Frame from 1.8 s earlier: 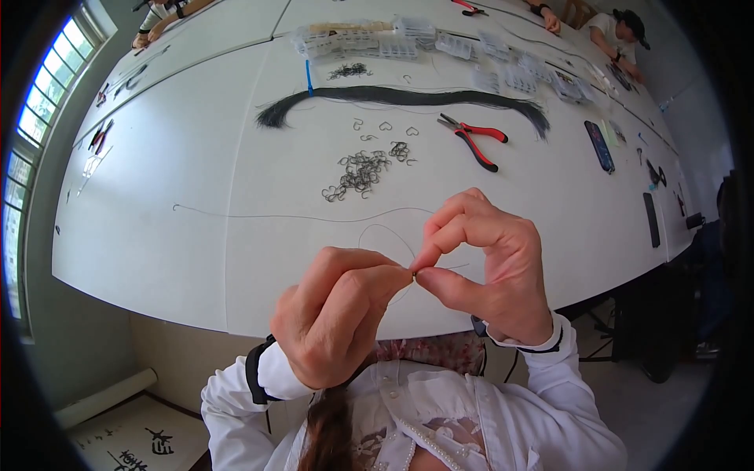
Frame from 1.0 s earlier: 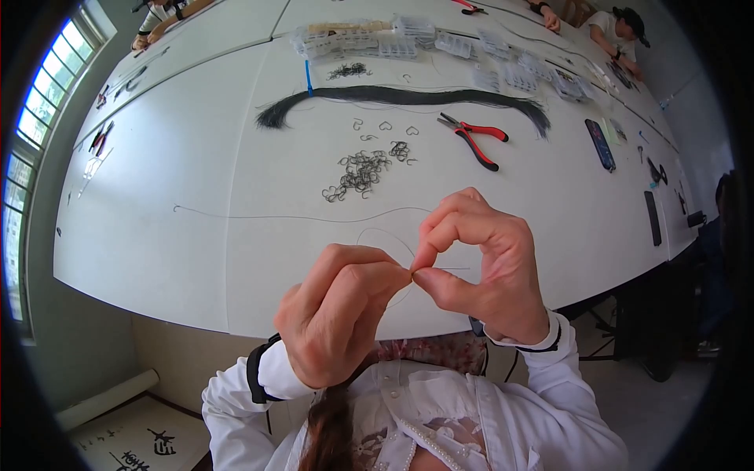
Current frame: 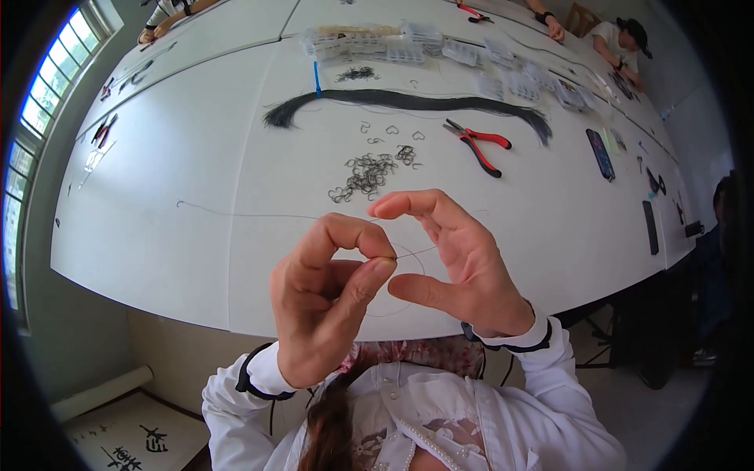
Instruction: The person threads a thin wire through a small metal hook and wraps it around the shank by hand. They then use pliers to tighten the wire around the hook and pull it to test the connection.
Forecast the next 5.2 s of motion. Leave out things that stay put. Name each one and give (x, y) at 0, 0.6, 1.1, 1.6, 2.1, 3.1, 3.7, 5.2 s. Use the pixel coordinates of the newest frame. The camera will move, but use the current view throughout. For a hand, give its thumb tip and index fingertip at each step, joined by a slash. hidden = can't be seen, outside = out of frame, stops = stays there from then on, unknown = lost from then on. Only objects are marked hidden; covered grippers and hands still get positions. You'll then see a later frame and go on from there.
small metal hook: (394, 259) (406, 263) (425, 291) (416, 273) (408, 261) (434, 302) (424, 287) (443, 263)
thin dark wire: (415, 257) (424, 258) (427, 284) (424, 278) (409, 274) (436, 291) (427, 287) (438, 278)
left hand: (377, 263)/(374, 250) (392, 266)/(387, 257) (404, 289)/(405, 290) (389, 275)/(392, 278) (384, 263)/(389, 264) (403, 298)/(412, 304) (409, 282)/(404, 279) (418, 270)/(417, 265)
right hand: (392, 264)/(388, 220) (395, 275)/(397, 273) (416, 262)/(420, 261) (404, 285)/(409, 287) (435, 305)/(425, 288) (450, 269)/(455, 261) (417, 284)/(412, 275) (450, 263)/(457, 261)

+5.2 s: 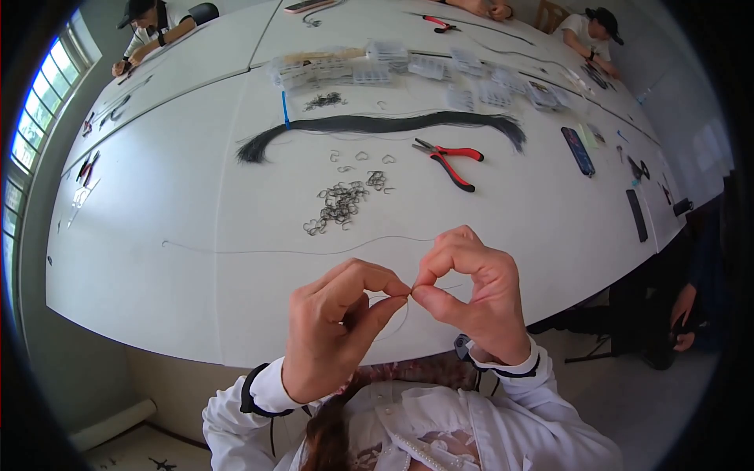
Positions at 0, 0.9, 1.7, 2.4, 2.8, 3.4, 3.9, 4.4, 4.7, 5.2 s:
small metal hook: (411, 293) (401, 293) (400, 292) (401, 304) (406, 316) (395, 301) (394, 298) (404, 313) (398, 309) (388, 302)
thin dark wire: (408, 309) (405, 310) (412, 291) (399, 325) (412, 318) (392, 308) (395, 306) (404, 309) (398, 315) (402, 321)
left hand: (388, 301)/(386, 298) (387, 300)/(376, 299) (384, 297)/(380, 291) (393, 301)/(389, 297) (388, 312)/(389, 311) (377, 303)/(373, 305) (375, 299)/(374, 299) (381, 313)/(380, 313) (374, 313)/(375, 314) (373, 304)/(371, 296)
right hand: (417, 293)/(424, 291) (409, 299)/(411, 288) (406, 302)/(409, 277) (397, 301)/(384, 306) (407, 294)/(411, 298) (390, 320)/(389, 317) (426, 327)/(415, 308) (413, 296)/(416, 288) (395, 303)/(397, 303) (388, 298)/(385, 291)

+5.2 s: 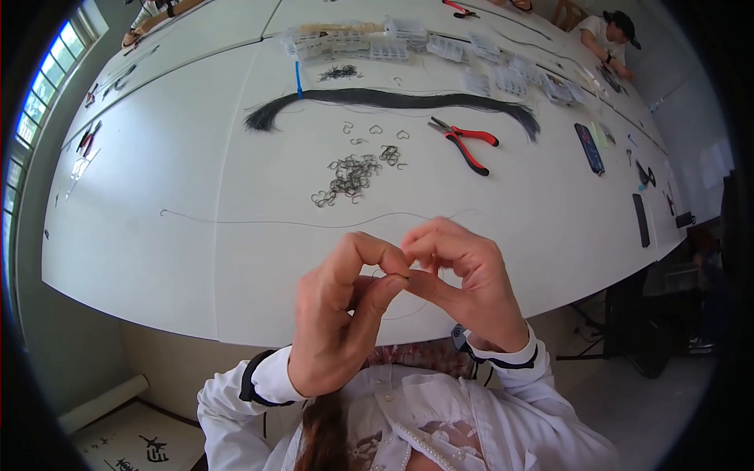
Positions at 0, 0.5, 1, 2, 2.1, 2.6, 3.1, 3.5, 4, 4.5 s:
small metal hook: (406, 278) (416, 280) (412, 273) (421, 276) (423, 276) (427, 287) (425, 284) (422, 283) (414, 274) (410, 270)
thin dark wire: (421, 299) (422, 293) (424, 279) (421, 290) (422, 291) (419, 274) (418, 272) (417, 270) (421, 276) (423, 267)
left hand: (390, 279)/(389, 271) (393, 278)/(391, 270) (391, 272)/(387, 264) (404, 277)/(398, 273) (404, 277)/(398, 273) (399, 296)/(403, 290) (401, 296)/(401, 287) (401, 287)/(401, 286) (401, 281)/(399, 272) (391, 279)/(388, 277)
right hand: (404, 275)/(402, 267) (423, 285)/(430, 272) (419, 292)/(427, 270) (437, 279)/(442, 270) (437, 279)/(443, 272) (432, 287)/(445, 286) (434, 286)/(444, 282) (431, 287)/(441, 278) (403, 307)/(396, 292) (420, 302)/(415, 283)

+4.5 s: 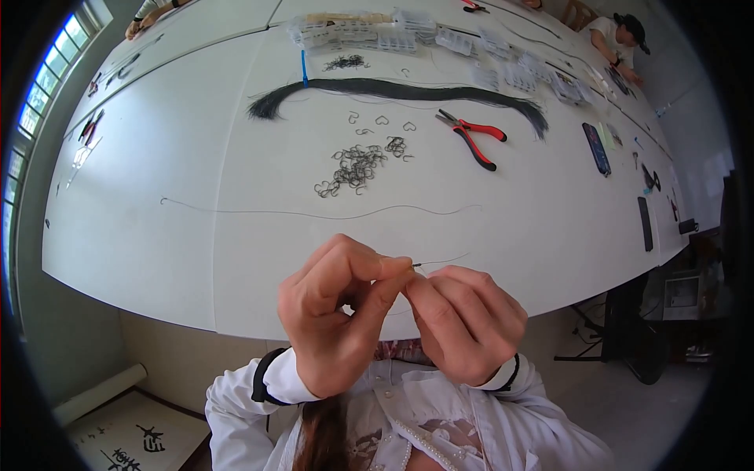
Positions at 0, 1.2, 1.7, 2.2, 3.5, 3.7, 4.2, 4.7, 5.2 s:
small metal hook: (416, 265) (432, 290) (426, 283) (415, 273) (423, 251) (420, 253) (425, 273) (433, 279) (422, 281)
thin dark wire: (429, 263) (434, 280) (426, 292) (428, 280) (435, 252) (417, 263) (421, 269) (431, 267) (423, 288)
left hand: (396, 274)/(393, 272) (402, 290)/(408, 294) (398, 282)/(402, 289) (399, 274)/(394, 261) (400, 259)/(396, 260) (398, 261)/(393, 263) (406, 280)/(399, 282) (408, 289)/(404, 288) (402, 287)/(400, 285)
right hand: (424, 299)/(421, 279) (442, 267)/(456, 261) (427, 274)/(424, 274) (429, 258)/(422, 249) (411, 281)/(416, 277) (423, 287)/(427, 285) (449, 279)/(451, 267) (437, 261)/(452, 250) (426, 273)/(432, 269)

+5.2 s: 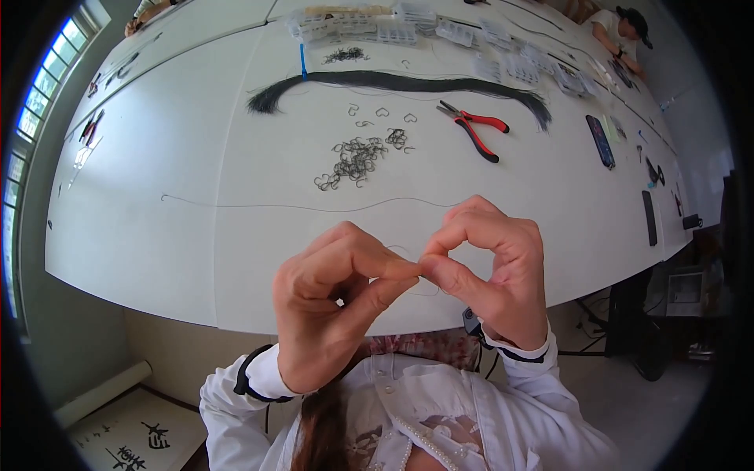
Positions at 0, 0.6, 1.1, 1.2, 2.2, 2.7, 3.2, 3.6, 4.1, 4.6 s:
small metal hook: (421, 276) (411, 268) (413, 263) (410, 260) (415, 273) (416, 270) (416, 273) (411, 271) (413, 264) (404, 250)
thin dark wire: (422, 283) (425, 281) (425, 273) (426, 267) (402, 253) (406, 252) (404, 253) (399, 251) (426, 264) (405, 268)
left hand: (400, 281)/(399, 280) (394, 269)/(392, 258) (393, 263)/(392, 257) (391, 261)/(388, 255) (390, 283)/(391, 278) (398, 277)/(398, 271) (394, 281)/(395, 277) (391, 274)/(391, 268) (396, 266)/(394, 260) (392, 257)/(390, 250)
right hand: (425, 267)/(431, 263) (412, 281)/(411, 274) (409, 283)/(411, 263) (424, 288)/(430, 252) (428, 279)/(431, 269) (432, 275)/(439, 269) (431, 279)/(434, 270) (422, 275)/(425, 263) (415, 280)/(421, 254) (400, 287)/(395, 253)

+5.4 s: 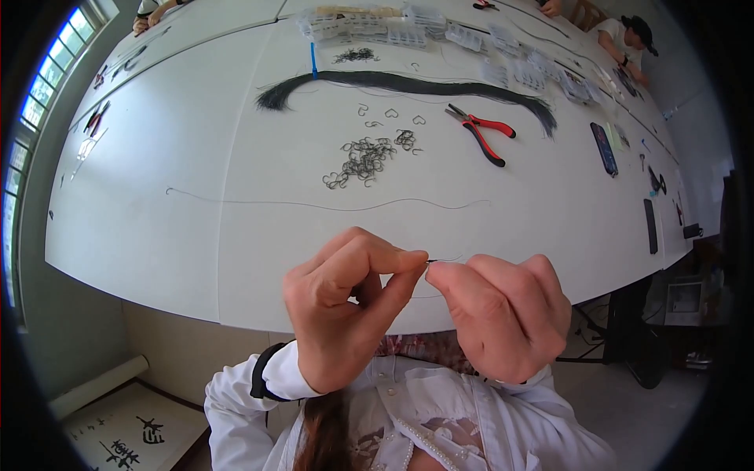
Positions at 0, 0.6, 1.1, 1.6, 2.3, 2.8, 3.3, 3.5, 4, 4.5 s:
small metal hook: (429, 260) (436, 275) (426, 270) (418, 246) (428, 250) (417, 240) (408, 229) (408, 230) (421, 248) (435, 271)
thin dark wire: (434, 263) (434, 269) (427, 286) (429, 255) (409, 290) (407, 289) (405, 259) (406, 256) (416, 266) (435, 258)
left hand: (409, 267)/(406, 267) (406, 281)/(406, 279) (410, 265)/(404, 269) (398, 250)/(395, 245) (411, 257)/(411, 259) (406, 239)/(404, 245) (387, 233)/(391, 235) (387, 240)/(388, 239) (388, 259)/(389, 262) (406, 276)/(401, 282)
right hand: (458, 289)/(454, 259) (448, 255)/(456, 250) (426, 262)/(430, 258) (435, 268)/(441, 242) (438, 259)/(447, 244) (399, 278)/(405, 240) (400, 284)/(407, 278) (408, 294)/(412, 291) (449, 306)/(433, 284) (463, 278)/(458, 225)

